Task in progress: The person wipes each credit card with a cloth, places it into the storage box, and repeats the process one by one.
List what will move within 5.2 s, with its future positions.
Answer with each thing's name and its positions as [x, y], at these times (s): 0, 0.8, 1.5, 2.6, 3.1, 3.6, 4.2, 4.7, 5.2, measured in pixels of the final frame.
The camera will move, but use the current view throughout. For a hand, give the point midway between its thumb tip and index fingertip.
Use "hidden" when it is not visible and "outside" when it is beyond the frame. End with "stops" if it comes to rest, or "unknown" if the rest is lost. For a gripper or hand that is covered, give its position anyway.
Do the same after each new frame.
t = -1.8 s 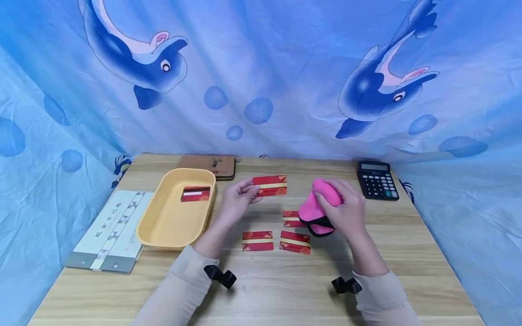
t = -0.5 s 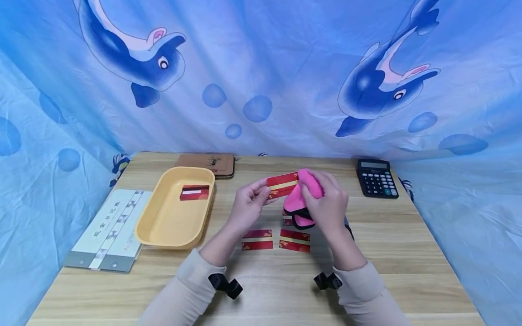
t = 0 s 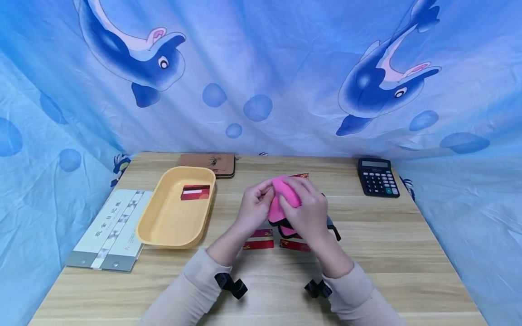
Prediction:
pink cleaning cloth with black trim: [282, 202] [283, 202] [317, 199] [299, 199] [291, 200] [281, 200] [300, 199] [299, 198] [290, 201]
red credit card with gold stripe: [296, 178] [296, 179] [276, 187] [284, 188] [279, 186] [295, 179] [279, 186] stops
left hand: [272, 184] [271, 188] [258, 188] [271, 190] [265, 188] [271, 191] [263, 188] [266, 190] [267, 190]
right hand: [278, 186] [278, 187] [317, 178] [294, 182] [284, 181] [272, 184] [298, 179] [296, 179] [287, 182]

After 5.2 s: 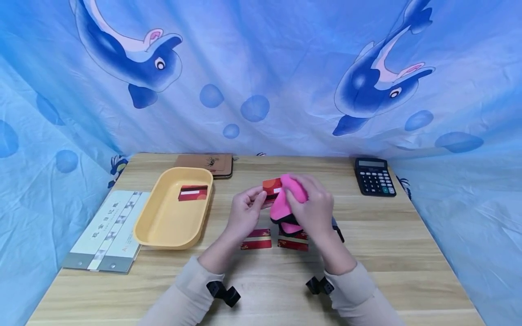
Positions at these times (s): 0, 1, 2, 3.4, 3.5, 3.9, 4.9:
pink cleaning cloth with black trim: [287, 200] [318, 201] [320, 201] [324, 208] [324, 210] [325, 216] [326, 220]
red credit card with gold stripe: [277, 188] [205, 164] [193, 192] stops
left hand: [264, 190] [185, 166] [172, 192] [251, 188] [257, 193] [274, 205] [286, 213]
right hand: [283, 181] [318, 180] [320, 181] [327, 188] [327, 191] [329, 196] [330, 200]

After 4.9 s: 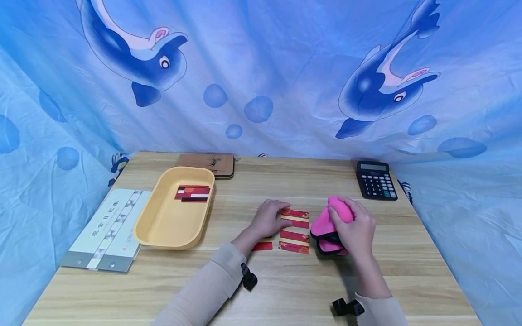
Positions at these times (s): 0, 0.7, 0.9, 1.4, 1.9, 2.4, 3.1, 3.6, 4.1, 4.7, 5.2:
pink cleaning cloth with black trim: [329, 223] [328, 223] [327, 222] [313, 213] [305, 204] [290, 208] [288, 207] [303, 202] [296, 207] [319, 209] [323, 209]
red credit card with gold stripe: [295, 218] [283, 210] [281, 206] [283, 189] [290, 194] [285, 191] [301, 186] [290, 194] [287, 196] [276, 192] [276, 185]
left hand: [288, 215] [277, 209] [270, 200] [266, 187] [274, 190] [277, 193] [279, 193] [278, 191] [274, 191] [259, 190] [259, 190]
right hand: [332, 203] [331, 203] [329, 201] [312, 192] [302, 186] [287, 190] [282, 192] [298, 185] [295, 188] [318, 188] [324, 189]

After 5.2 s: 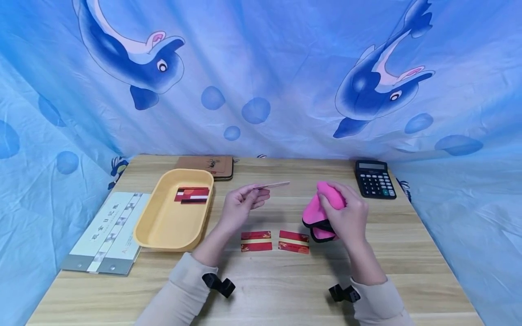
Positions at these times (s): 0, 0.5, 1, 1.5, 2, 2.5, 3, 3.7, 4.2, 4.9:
pink cleaning cloth with black trim: [321, 208] [315, 208] [296, 203] [282, 206] [282, 204] [300, 201] [283, 205] [312, 206] [318, 208] [316, 210]
red credit card with gold stripe: [273, 185] [271, 187] [282, 192] [276, 190] [297, 183] [283, 190] [293, 184] [263, 187] [224, 174] [192, 185]
left hand: [257, 190] [256, 190] [269, 194] [268, 194] [275, 198] [269, 194] [273, 198] [245, 186] [204, 174] [170, 188]
right hand: [322, 189] [314, 187] [293, 186] [280, 187] [276, 188] [296, 183] [278, 190] [312, 185] [319, 188] [317, 189]

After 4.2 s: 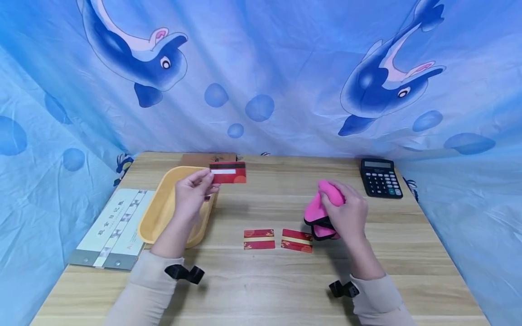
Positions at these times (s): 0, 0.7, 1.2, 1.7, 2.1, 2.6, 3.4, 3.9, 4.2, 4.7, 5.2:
pink cleaning cloth with black trim: [321, 207] [320, 210] [319, 210] [321, 211] [324, 211] [325, 213] [327, 214] [326, 213] [325, 213] [319, 208] [300, 200]
red credit card with gold stripe: [228, 172] [195, 183] [196, 194] stops
red credit card with gold stripe: [259, 239] [259, 239] [259, 239] [259, 239] [259, 239] [259, 239] [259, 239] [257, 239] [252, 224] [265, 195] [279, 185]
left hand: [207, 172] [174, 186] [175, 191] [174, 185] [200, 184] [242, 218] [250, 242] [251, 239] [245, 222] [252, 195] [265, 185]
right hand: [323, 187] [321, 188] [320, 189] [322, 190] [326, 191] [329, 192] [330, 193] [329, 193] [327, 193] [320, 188] [296, 181]

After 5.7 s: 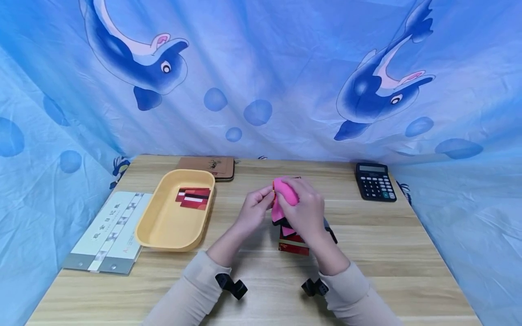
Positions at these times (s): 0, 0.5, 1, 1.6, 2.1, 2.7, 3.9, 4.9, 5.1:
pink cleaning cloth with black trim: [283, 200] [292, 201] [282, 205] [280, 202] [303, 201] [317, 202] [286, 202] [283, 205] [286, 207]
red credit card with gold stripe: [291, 179] [278, 191] [277, 189] [300, 185] [282, 191] [275, 183] [299, 183] [301, 187] [281, 190]
left hand: [273, 191] [265, 191] [270, 192] [276, 196] [265, 189] [256, 186] [276, 194] stops
right hand: [276, 186] [289, 183] [280, 188] [273, 190] [304, 182] [320, 181] [280, 188] [277, 191] [285, 190]

